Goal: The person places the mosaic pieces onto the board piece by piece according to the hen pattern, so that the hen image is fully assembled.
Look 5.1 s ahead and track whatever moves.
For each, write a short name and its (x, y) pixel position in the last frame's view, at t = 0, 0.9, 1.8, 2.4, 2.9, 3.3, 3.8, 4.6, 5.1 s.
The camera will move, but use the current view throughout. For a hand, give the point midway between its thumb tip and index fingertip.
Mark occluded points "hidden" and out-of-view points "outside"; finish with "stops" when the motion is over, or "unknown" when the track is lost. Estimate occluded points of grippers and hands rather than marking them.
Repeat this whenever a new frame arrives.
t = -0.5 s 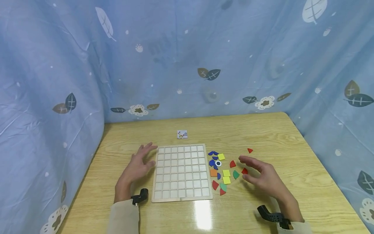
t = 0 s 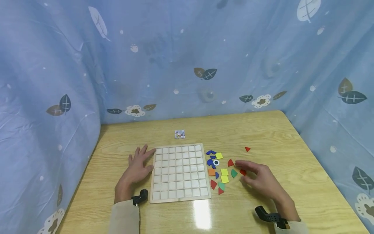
red quarter-circle tile: (243, 172) (245, 171) (242, 175) (242, 176) (242, 176) (242, 177) (234, 165) (189, 143) (172, 146)
right hand: (240, 172) (245, 171) (244, 174) (245, 175) (244, 175) (245, 176) (237, 165) (190, 143) (173, 146)

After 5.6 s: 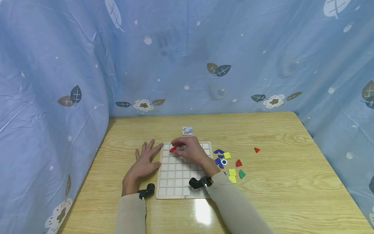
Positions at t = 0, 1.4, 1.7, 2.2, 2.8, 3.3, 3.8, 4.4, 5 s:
white eye tile with dark dot: (224, 162) (224, 162) (224, 162) (224, 162) (224, 162) (224, 162) (223, 162) (222, 158) (200, 152)
right hand: (173, 149) (173, 157) (187, 159) (219, 163) (230, 164) (227, 164) (224, 164) (223, 159) (201, 152)

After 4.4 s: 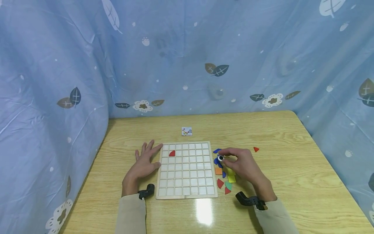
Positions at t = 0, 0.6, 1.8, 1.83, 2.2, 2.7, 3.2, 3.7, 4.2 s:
white eye tile with dark dot: (221, 158) (200, 152) (172, 159) stops
right hand: (222, 159) (201, 152) (171, 159) (171, 159) (170, 160) (170, 162) (171, 164) (198, 164) (241, 162)

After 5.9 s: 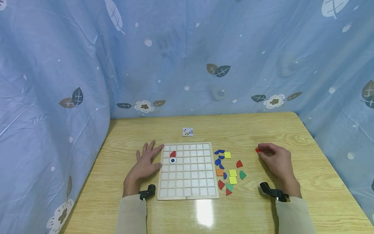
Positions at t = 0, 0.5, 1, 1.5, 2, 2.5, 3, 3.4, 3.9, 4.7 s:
small red triangle tile: (258, 150) (245, 149) (219, 150) (195, 151) (177, 154) (168, 159) stops
right hand: (260, 150) (248, 148) (221, 150) (197, 151) (179, 154) (168, 159) (164, 161) (164, 162) (164, 164) (178, 167)

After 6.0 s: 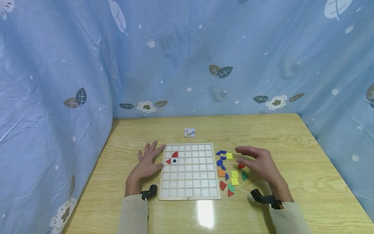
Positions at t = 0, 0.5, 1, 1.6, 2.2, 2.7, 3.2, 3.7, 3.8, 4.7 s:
yellow square tile: (230, 156) (230, 156) (229, 156) (230, 156) (223, 157) (204, 159) (189, 161) (179, 165) (177, 166) (174, 168)
right hand: (238, 156) (233, 154) (232, 155) (233, 156) (227, 157) (208, 159) (192, 162) (181, 165) (179, 165) (175, 169)

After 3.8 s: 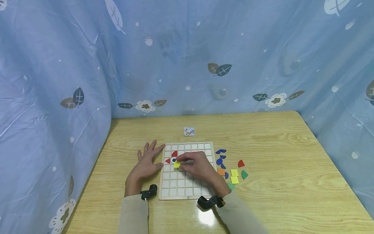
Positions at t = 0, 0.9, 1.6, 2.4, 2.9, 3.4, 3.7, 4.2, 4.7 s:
right hand: (179, 165) (174, 168) (188, 171) (241, 173) (245, 172) (240, 172) stops

